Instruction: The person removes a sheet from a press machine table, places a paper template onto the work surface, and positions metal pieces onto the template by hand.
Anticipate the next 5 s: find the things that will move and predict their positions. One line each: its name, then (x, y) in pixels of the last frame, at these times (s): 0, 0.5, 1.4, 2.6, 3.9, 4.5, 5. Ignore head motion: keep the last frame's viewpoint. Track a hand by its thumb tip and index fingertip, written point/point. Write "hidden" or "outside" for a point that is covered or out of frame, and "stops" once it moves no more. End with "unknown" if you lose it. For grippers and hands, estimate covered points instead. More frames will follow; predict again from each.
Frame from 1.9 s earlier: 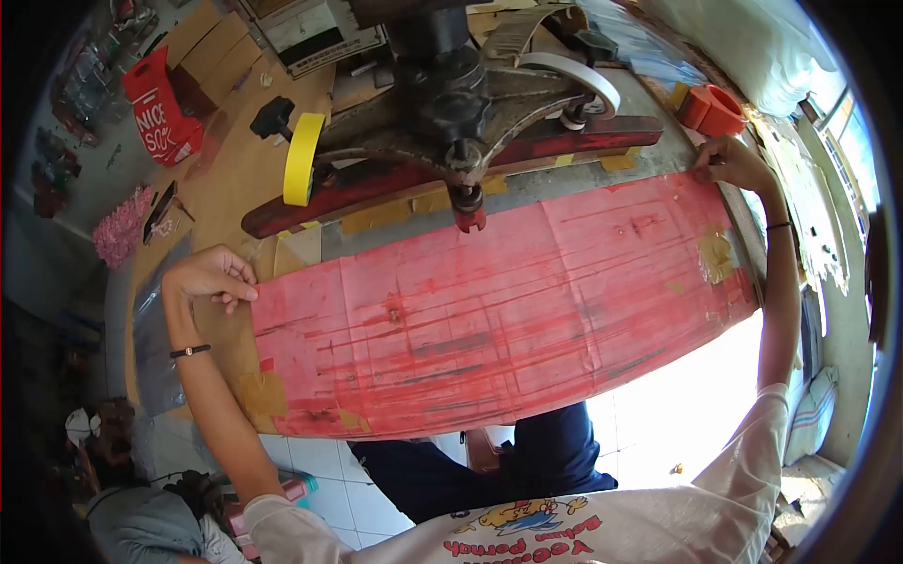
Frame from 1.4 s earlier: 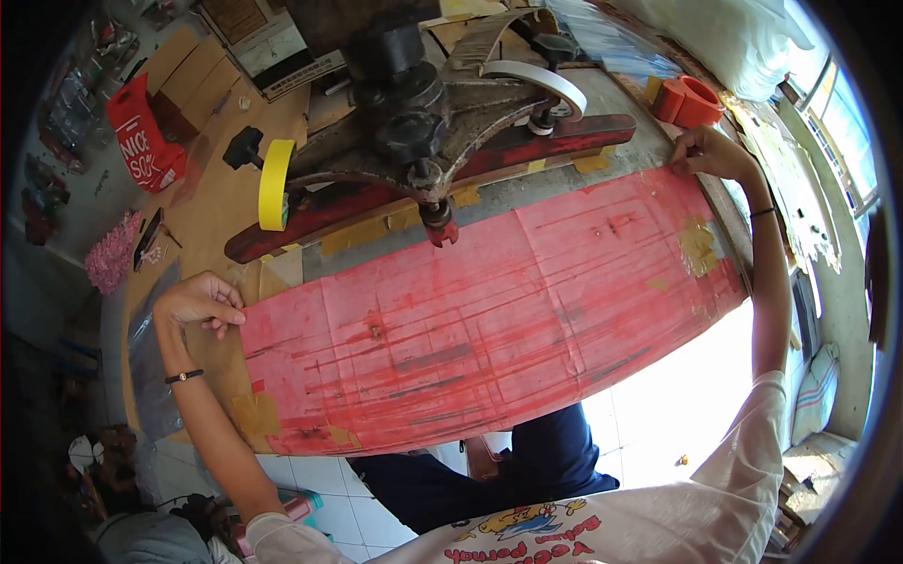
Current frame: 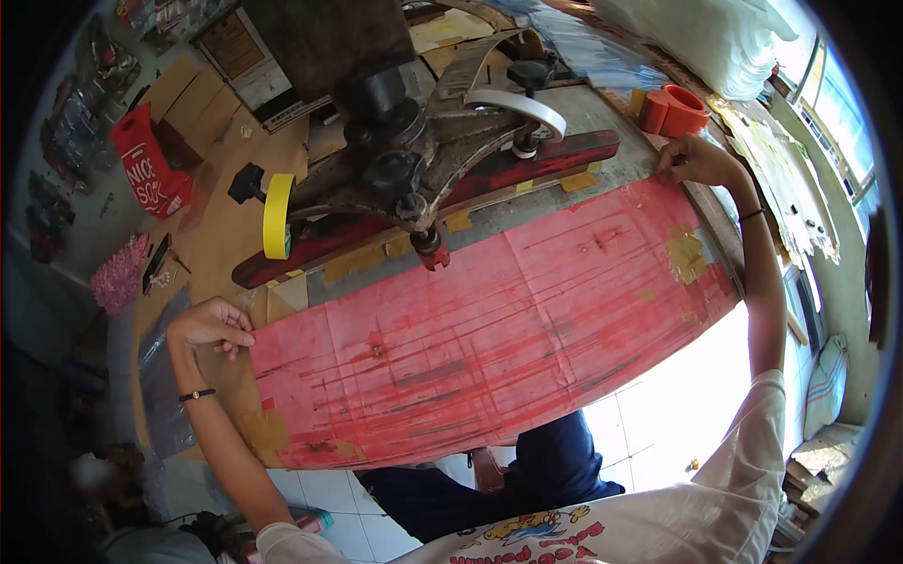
stained red sheet: (477, 333) (470, 343) (487, 367) (503, 360) (495, 368) (477, 372) (462, 392)
left hand: (249, 342)/(248, 342) (252, 340)/(249, 342) (260, 337)/(258, 342) (260, 345)/(254, 348) (257, 356)/(256, 353) stops
right hand: (666, 180)/(661, 177) (667, 176)/(665, 175) (676, 170)/(678, 165) (692, 184)/(687, 181) (632, 221)/(614, 189) (617, 224)/(600, 193) (458, 313)/(469, 235)

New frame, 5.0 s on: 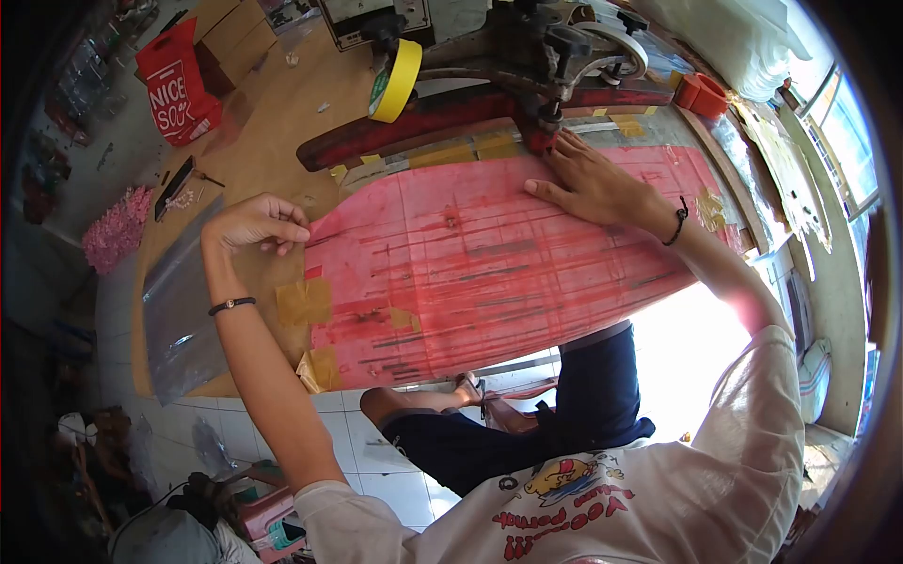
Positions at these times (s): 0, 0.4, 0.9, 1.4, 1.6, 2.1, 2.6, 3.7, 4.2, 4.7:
stained red sheet: (525, 268) (521, 263) (526, 260) (531, 259) (530, 257) (533, 263) (541, 257) (541, 251) (551, 265) (561, 278)
left hand: (305, 235)/(304, 238) (307, 234)/(306, 237) (304, 230)/(303, 233) (303, 234)/(300, 238) (303, 232)/(298, 236) (301, 238)/(299, 240) (298, 222)/(297, 226) (293, 219)/(291, 218) (298, 215)/(291, 221) (303, 222)/(284, 233)
right hand: (532, 185)/(536, 134) (485, 203)/(476, 145) (543, 181)/(550, 133) (613, 160)/(620, 125) (612, 157)/(625, 122) (662, 177)/(667, 147) (677, 172)/(681, 149) (672, 130)/(676, 131) (670, 131)/(676, 136) (694, 148)/(692, 129)

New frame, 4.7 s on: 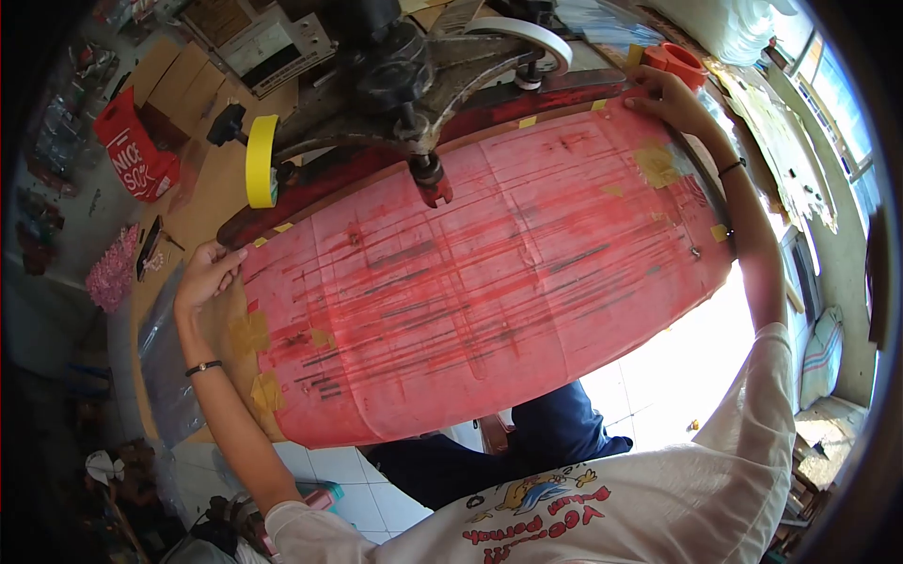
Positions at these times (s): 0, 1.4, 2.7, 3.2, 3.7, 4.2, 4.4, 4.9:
stained red sheet: (477, 271) (463, 291) (458, 296) (461, 297) (466, 287) stops
left hand: (244, 253)/(232, 264) (229, 264)/(241, 253) (235, 255)/(233, 265) (234, 252)/(238, 258) (233, 259)/(235, 264) (237, 255)/(235, 264) stops

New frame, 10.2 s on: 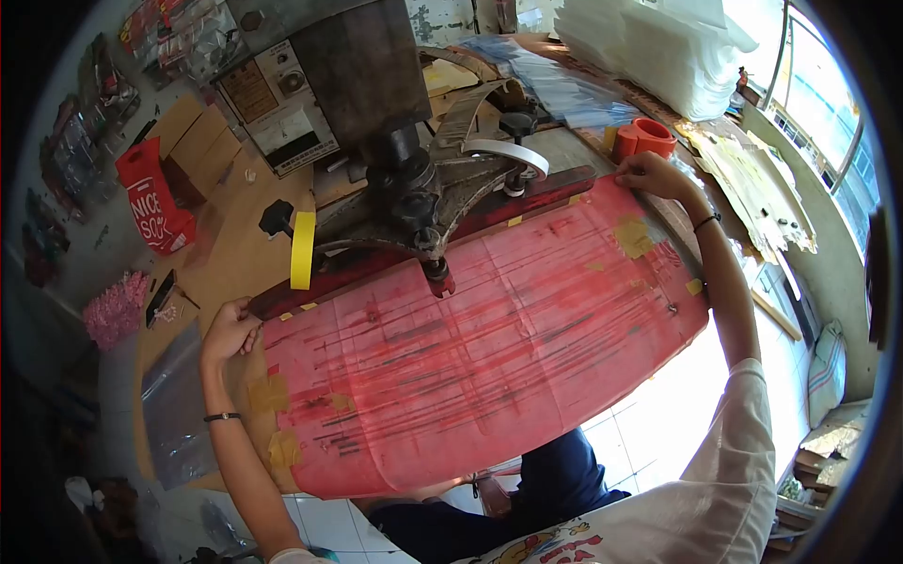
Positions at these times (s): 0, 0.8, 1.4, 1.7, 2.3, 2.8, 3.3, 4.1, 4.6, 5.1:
stained red sheet: (471, 347) (480, 349) (477, 346) (468, 346) (470, 330) (462, 327) stops
left hand: (260, 316)/(263, 317) (262, 314)/(264, 317) (261, 317)/(264, 319) (258, 318)/(264, 314) (258, 317)/(257, 307) (259, 317)/(255, 320) (302, 405)/(266, 373) (281, 397)/(248, 364) (292, 401)/(275, 365) (293, 403)/(280, 368)
right hand: (621, 183)/(619, 179) (620, 181)/(621, 180) (618, 178)/(619, 176) (622, 175)/(620, 171) (620, 175)/(618, 176) (623, 253)/(624, 213) stops

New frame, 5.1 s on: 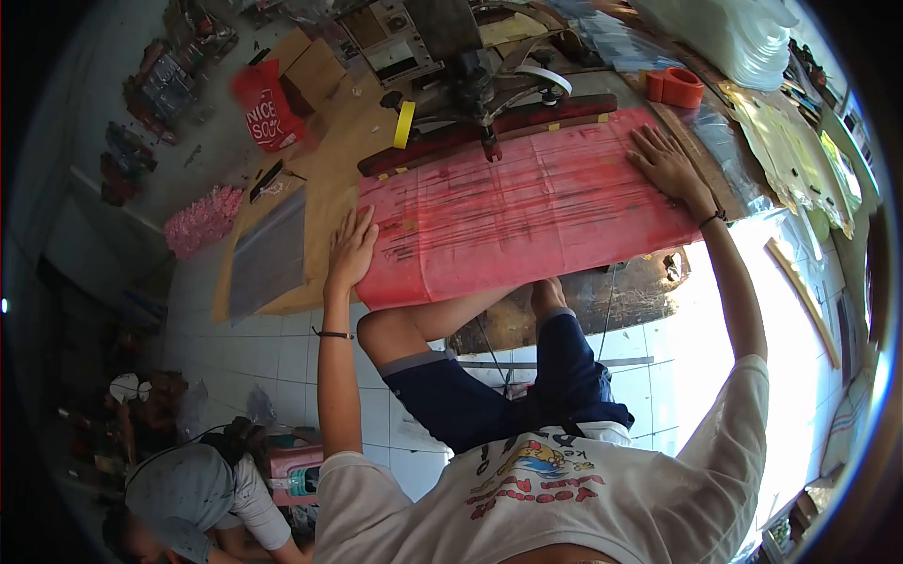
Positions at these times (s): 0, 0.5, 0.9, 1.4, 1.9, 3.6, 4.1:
taped cream paper template: (790, 155) (790, 155) (790, 155) (790, 155) (790, 155) (810, 230) (592, 254)
left hand: (373, 226)/(369, 206) (373, 225)/(371, 207) (373, 226)/(371, 209) (375, 227)/(372, 211) (375, 227)/(371, 211) (651, 292)/(653, 218) (534, 262)/(523, 238)

